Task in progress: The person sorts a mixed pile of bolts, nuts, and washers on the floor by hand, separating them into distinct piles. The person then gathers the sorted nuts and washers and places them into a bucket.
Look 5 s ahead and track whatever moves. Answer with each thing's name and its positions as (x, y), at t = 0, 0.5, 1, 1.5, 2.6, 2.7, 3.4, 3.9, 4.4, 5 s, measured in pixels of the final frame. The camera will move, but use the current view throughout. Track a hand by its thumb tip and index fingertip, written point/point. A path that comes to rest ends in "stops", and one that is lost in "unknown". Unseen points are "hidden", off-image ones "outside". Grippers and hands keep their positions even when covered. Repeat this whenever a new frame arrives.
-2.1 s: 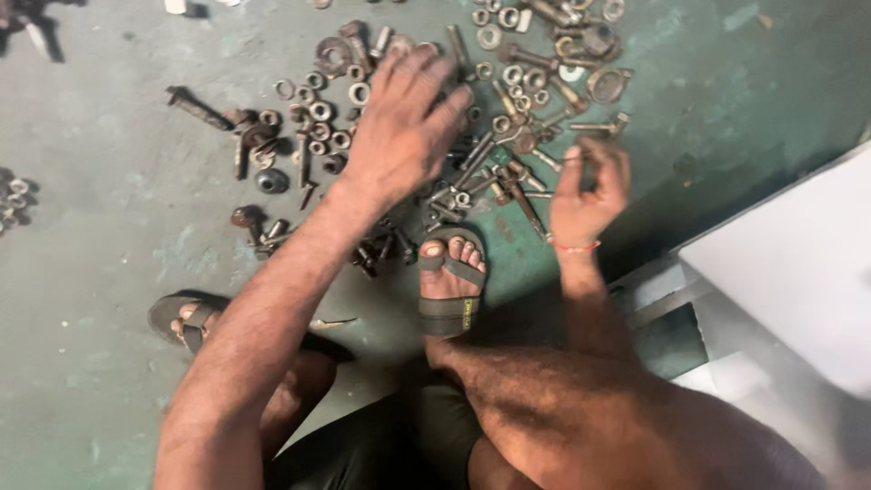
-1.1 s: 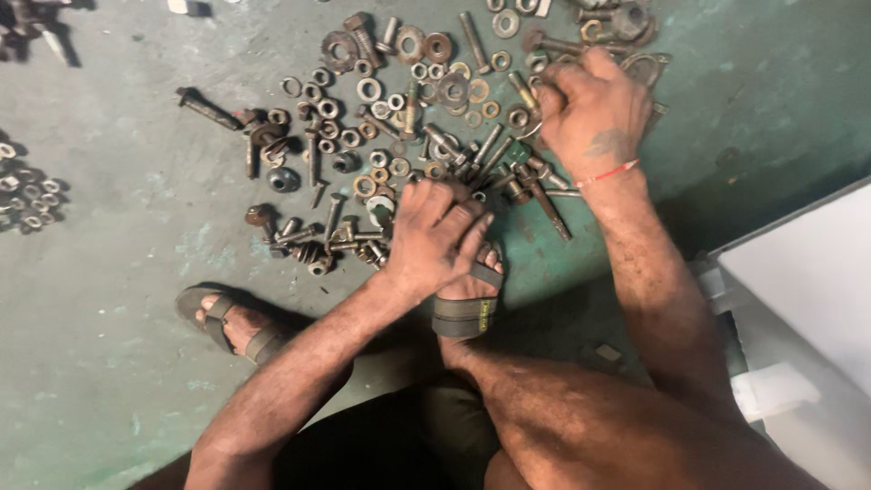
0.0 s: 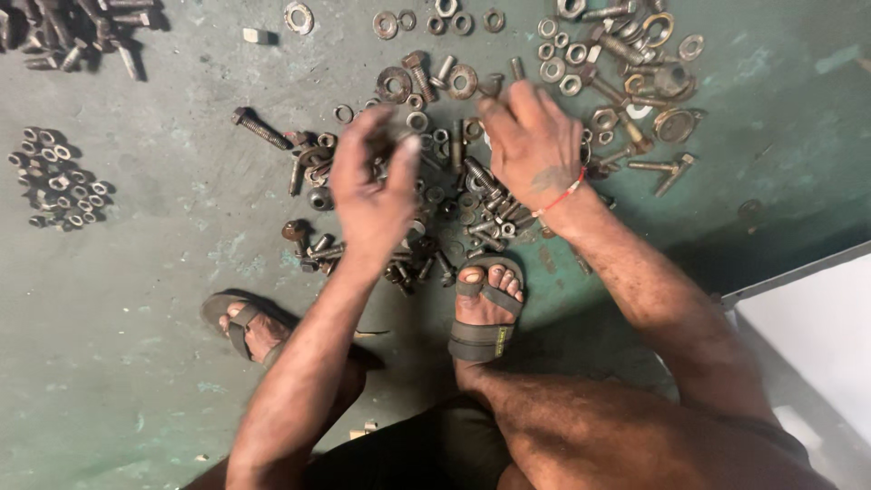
handful of small hex nuts: (395, 136) hidden hidden hidden (244, 174) (255, 195) (307, 229) (460, 235) (427, 221) (431, 225)
left hand: (414, 147)/(390, 120) (435, 173)/(415, 156) (477, 207)/(467, 187) (454, 178)/(448, 156) (224, 166)/(247, 166) (225, 194)/(251, 187) (280, 218)/(311, 215) (445, 210)/(469, 220) (417, 187)/(429, 199) (423, 195)/(436, 200)
right hand: (489, 123)/(480, 103) (560, 62)/(554, 39) (567, 85)/(573, 85) (547, 208)/(530, 206) (483, 207)/(478, 192) (443, 198)/(436, 181) (501, 204)/(498, 191) (528, 225)/(525, 204) (579, 108)/(593, 89) (654, 110)/(692, 78)

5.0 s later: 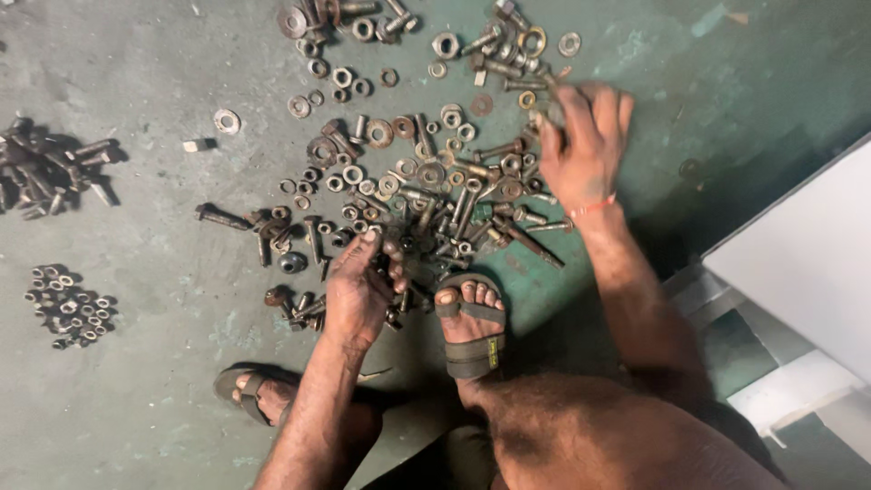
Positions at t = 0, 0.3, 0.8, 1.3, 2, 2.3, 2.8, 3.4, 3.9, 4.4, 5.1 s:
handful of small hex nuts: (382, 261) (358, 253) (348, 269) (437, 315) (387, 376) (400, 371) (421, 380) (423, 378) (424, 394) (408, 372) (368, 386)
mixed pile of bolts, nuts and washers: (422, 197) (422, 197) (422, 197) (422, 197) (416, 210) (429, 212) (429, 211) (433, 207) (446, 198) (429, 216) (427, 179)
left hand: (368, 237)/(382, 239) (342, 230)/(354, 241) (330, 238)/(345, 250) (437, 288)/(455, 300) (403, 355)/(409, 368) (418, 351)/(423, 367) (440, 358)/(444, 377) (434, 353)/(446, 367) (435, 370)/(452, 382) (407, 341)/(432, 353) (386, 366)/(396, 373)
right hand: (545, 114)/(562, 81) (555, 206)/(571, 185) (567, 150)/(568, 138) (546, 181)/(546, 175) (451, 220)/(432, 222) (478, 220)/(468, 216) (488, 205)/(484, 204) (476, 245)/(481, 231) (459, 276)/(457, 270) (416, 370)/(400, 355) (426, 260)/(423, 253)

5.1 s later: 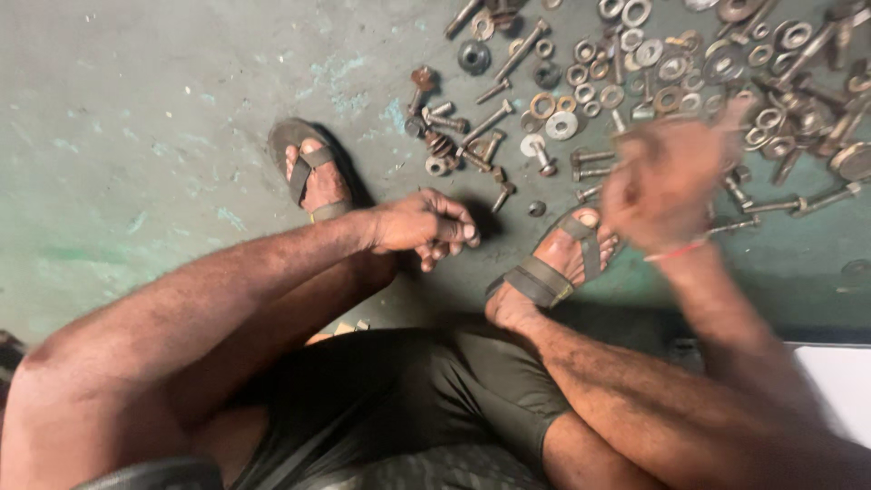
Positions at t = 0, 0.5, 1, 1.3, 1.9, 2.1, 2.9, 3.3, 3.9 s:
handful of small hex nuts: (438, 238) (372, 197) (290, 146) (232, 110) (214, 59) (234, 51) hidden hidden hidden
mixed pile of bolts, nuts and washers: (653, 88) (697, 97) (717, 100) (716, 88) (713, 67) (694, 61) (700, 26) (684, 78) (714, 71)
left hand: (472, 233)/(470, 246) (329, 204)/(311, 225) (272, 103)/(291, 112) (221, 74)/(244, 74) (183, 10)/(230, 19) (193, 1)/(240, 4) outside outside (655, 4)/outside
right hand: (617, 164)/(612, 156) (514, 184)/(513, 173) (542, 187)/(524, 165) (554, 165)/(547, 152) (559, 142)/(557, 107) (404, 61)/outside (465, 104)/(475, 52) outside outside

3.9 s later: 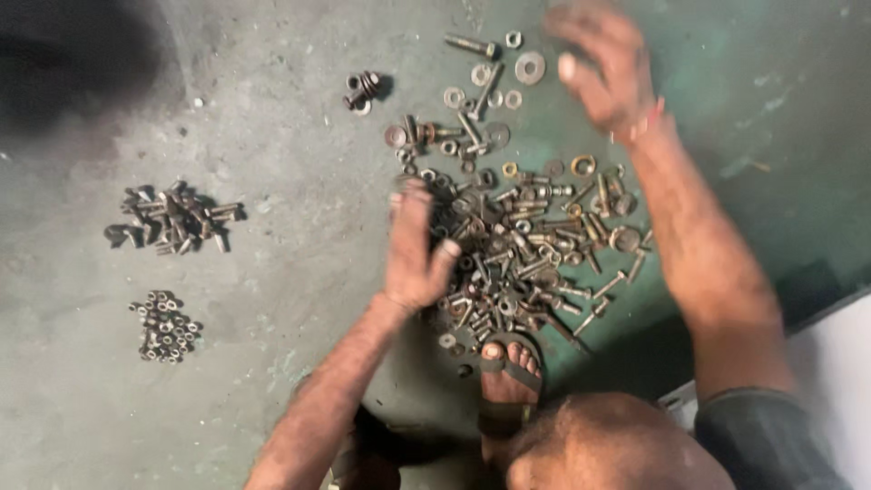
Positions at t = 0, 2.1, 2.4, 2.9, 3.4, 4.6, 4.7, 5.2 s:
mixed pile of bolts, nuts and washers: (524, 238) (500, 256) (498, 249) (501, 248) (500, 248) (497, 237) (488, 227) (487, 277)
double handful of mixed fasteners: hidden hidden hidden hidden hidden (537, 252) (539, 252) (412, 118)
left hand: (452, 246)/(421, 195) (328, 248)/(307, 205) (450, 380)/(454, 342) (460, 308)/(394, 234) (452, 336)/(405, 262) (531, 274)/(522, 233) (528, 260)/(523, 226) (408, 157)/(400, 127)
right hand: (563, 72)/(556, 33) (688, 221)/(735, 198) (569, 324)/(618, 294) (616, 261)/(648, 216) (575, 312)/(625, 244) (564, 254)/(546, 214) (570, 255)/(545, 221) (497, 143)/(461, 63)

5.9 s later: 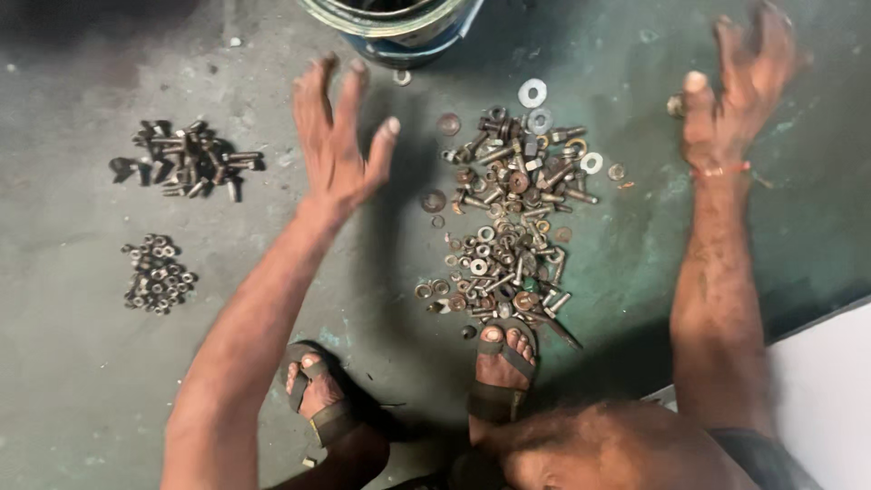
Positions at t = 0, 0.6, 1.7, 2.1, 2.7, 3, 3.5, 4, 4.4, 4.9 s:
mixed pile of bolts, nuts and washers: (514, 218) (522, 219) (507, 254) (507, 254) (506, 266) (514, 265) (518, 244) (504, 239) (503, 239) (502, 246)
double handful of mixed fasteners: hidden (525, 161) outside hidden hidden hidden hidden hidden hidden hidden
stubby bolt with large nut: (679, 105) (519, 98) hidden hidden hidden hidden hidden hidden hidden hidden
left hand: (391, 113)/(343, 56) (503, 194)/(469, 117) outside (360, 85)/(316, 50) (492, 190)/(474, 130) (466, 329)/(485, 252) (486, 307)/(481, 226) (486, 323)/(482, 273) (478, 292)/(456, 244) (479, 296)/(455, 248)
right hand: (676, 79)/(701, 28) (553, 169)/(569, 106) outside (532, 53)/(531, 13) (515, 183)/(508, 146) (539, 321)/(576, 260) (529, 311)/(560, 244) (560, 232)/(577, 242) (548, 208)/(547, 201) (511, 214)/(506, 206)

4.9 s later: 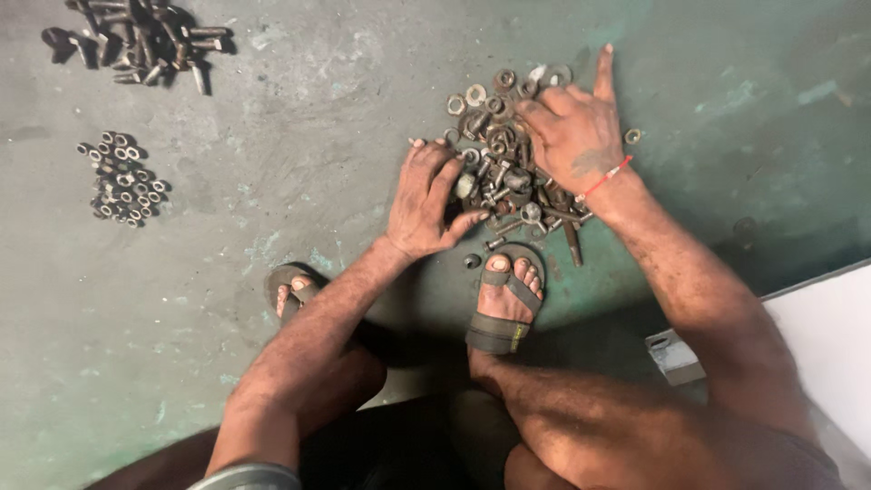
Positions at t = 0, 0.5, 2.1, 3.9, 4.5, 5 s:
mixed pile of bolts, nuts and washers: (514, 163) (514, 163) (536, 153) (539, 147) (536, 153) (542, 120)
left hand: (483, 217)/(459, 159) (478, 211)/(458, 158) (518, 221)/(510, 116) (415, 50)/outside (505, 214)/(501, 130) (506, 180)/(521, 55)
right hand: (526, 123)/(522, 112) (651, 73)/(555, 71) (524, 216)/(584, 138) unknown

